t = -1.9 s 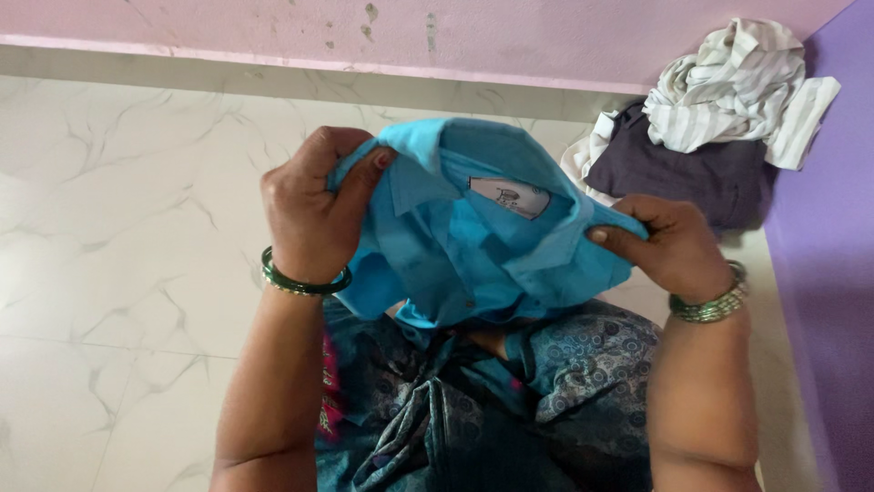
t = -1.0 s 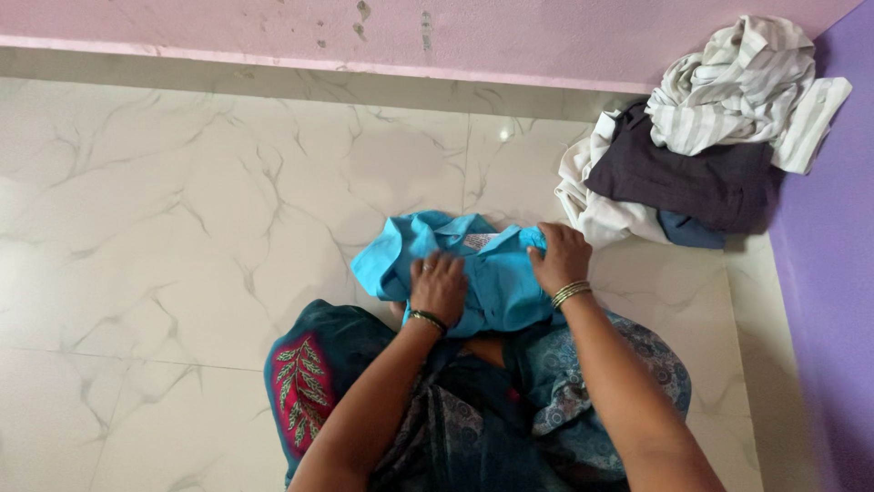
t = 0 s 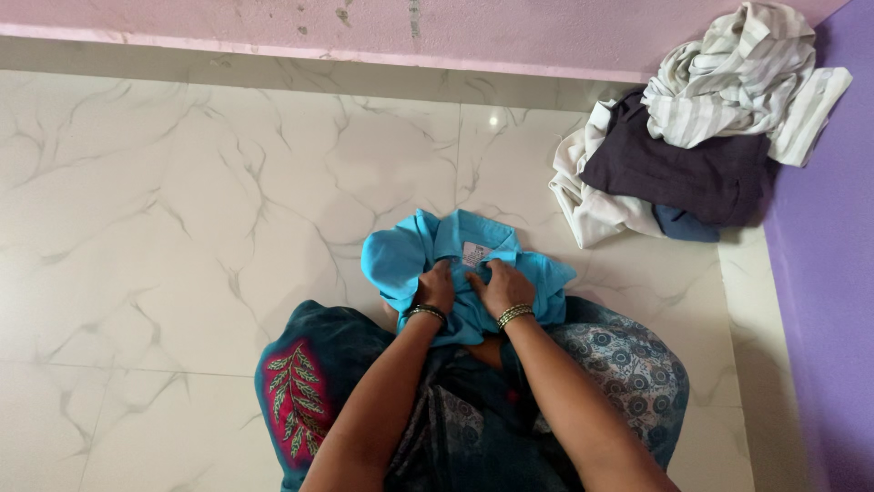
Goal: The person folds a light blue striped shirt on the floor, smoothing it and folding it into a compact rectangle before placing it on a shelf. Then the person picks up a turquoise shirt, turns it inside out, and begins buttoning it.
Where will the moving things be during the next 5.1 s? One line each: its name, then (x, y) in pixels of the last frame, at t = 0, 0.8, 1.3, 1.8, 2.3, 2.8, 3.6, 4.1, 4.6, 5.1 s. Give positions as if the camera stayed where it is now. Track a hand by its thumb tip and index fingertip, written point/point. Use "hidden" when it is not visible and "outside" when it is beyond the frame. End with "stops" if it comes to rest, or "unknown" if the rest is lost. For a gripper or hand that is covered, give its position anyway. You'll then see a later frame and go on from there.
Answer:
left hand: (447, 270)/(447, 263) (456, 262)/(454, 258) (455, 263)/(455, 263) (454, 266)/(455, 268) (456, 267)/(459, 271) (453, 265)/(456, 273) (457, 267)/(459, 270) (453, 267)/(454, 270) (459, 273)/(462, 277) (453, 269)/(455, 275)
right hand: (469, 276)/(490, 267) (475, 269)/(475, 260) (470, 270)/(467, 263) stops

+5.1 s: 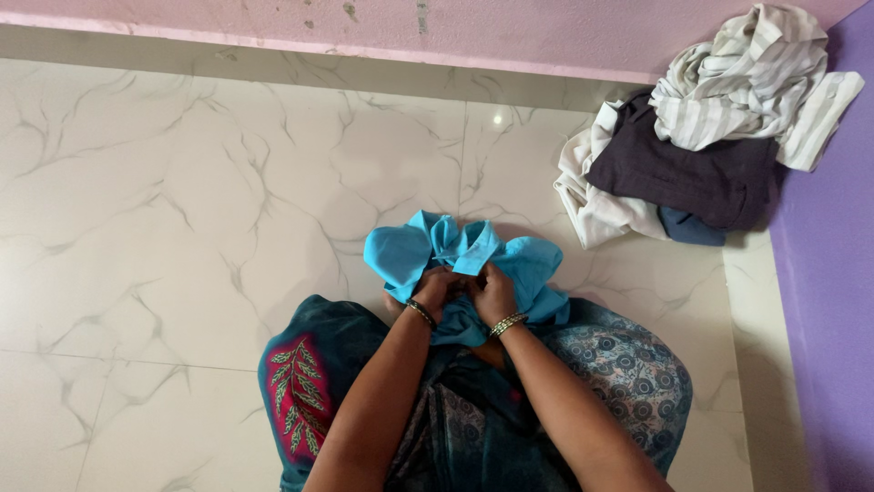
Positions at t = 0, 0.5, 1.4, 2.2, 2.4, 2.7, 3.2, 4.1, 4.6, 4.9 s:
left hand: (459, 269)/(460, 275) (460, 265)/(464, 271) (454, 281)/(454, 274) (443, 288)/(438, 278) (434, 282)/(436, 260) (442, 279)/(439, 279) (436, 285)/(440, 281) (470, 293)/(470, 292) (468, 289)/(469, 290) (468, 286)/(468, 288)
right hand: (466, 279)/(472, 269) (467, 273)/(469, 264) (475, 284)/(489, 276) (523, 261)/(522, 257) (513, 265)/(513, 255) (507, 277)/(509, 267) (498, 282)/(496, 272) (477, 287)/(480, 277) stops

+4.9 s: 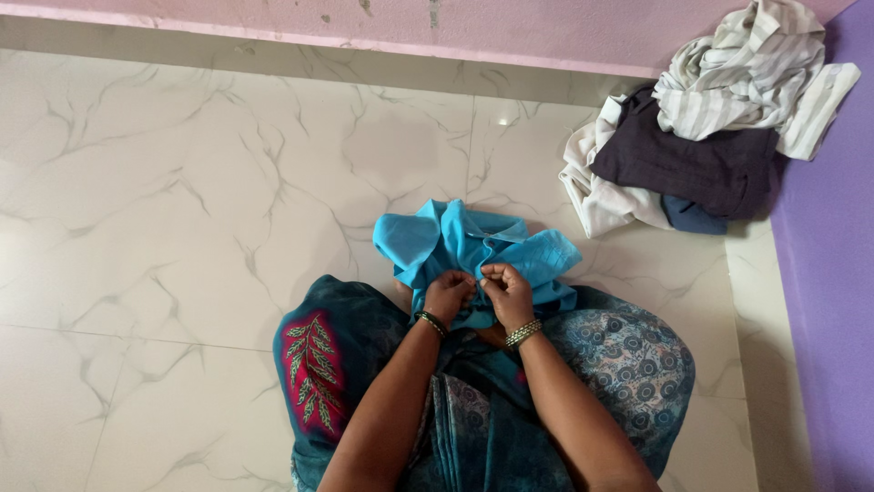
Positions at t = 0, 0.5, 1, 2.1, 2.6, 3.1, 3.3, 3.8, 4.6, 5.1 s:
left hand: (472, 278)/(472, 280) (472, 280)/(473, 281) (477, 278)/(476, 281) (472, 278)/(468, 277) (464, 274)/(461, 266) (469, 279)/(475, 262) (481, 289)/(493, 270) (469, 276)/(469, 267) (480, 282)/(482, 280) (481, 289)/(481, 287)
right hand: (483, 280)/(483, 270) (481, 282)/(482, 273) (477, 280)/(479, 276) (480, 280)/(476, 273) (507, 214)/(505, 210) (537, 254)/(537, 251) (521, 265)/(527, 255) (535, 257)/(533, 252) (507, 290)/(517, 262) (515, 282)/(517, 273)

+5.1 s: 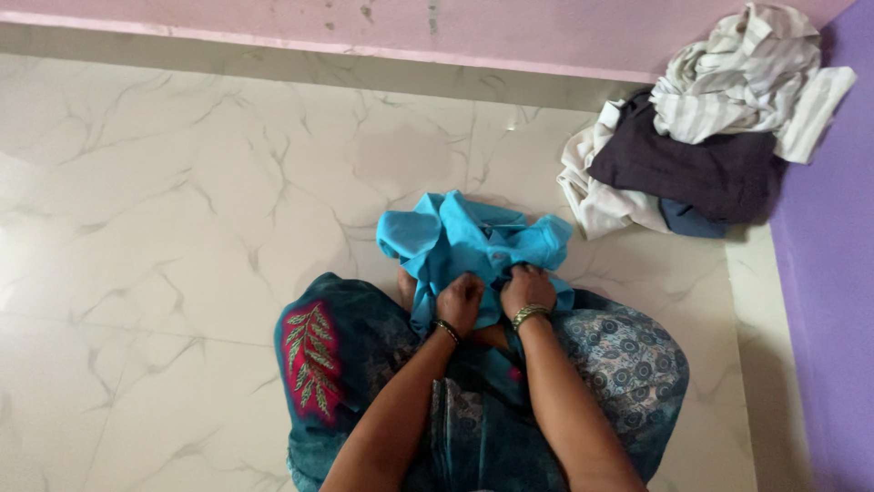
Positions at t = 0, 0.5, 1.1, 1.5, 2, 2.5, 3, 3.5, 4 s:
right hand: (511, 280)/(514, 271) (503, 269)/(509, 259) (472, 293)/(476, 283) (477, 296)/(482, 278) (478, 291)/(488, 273) (477, 289)/(485, 277) stops

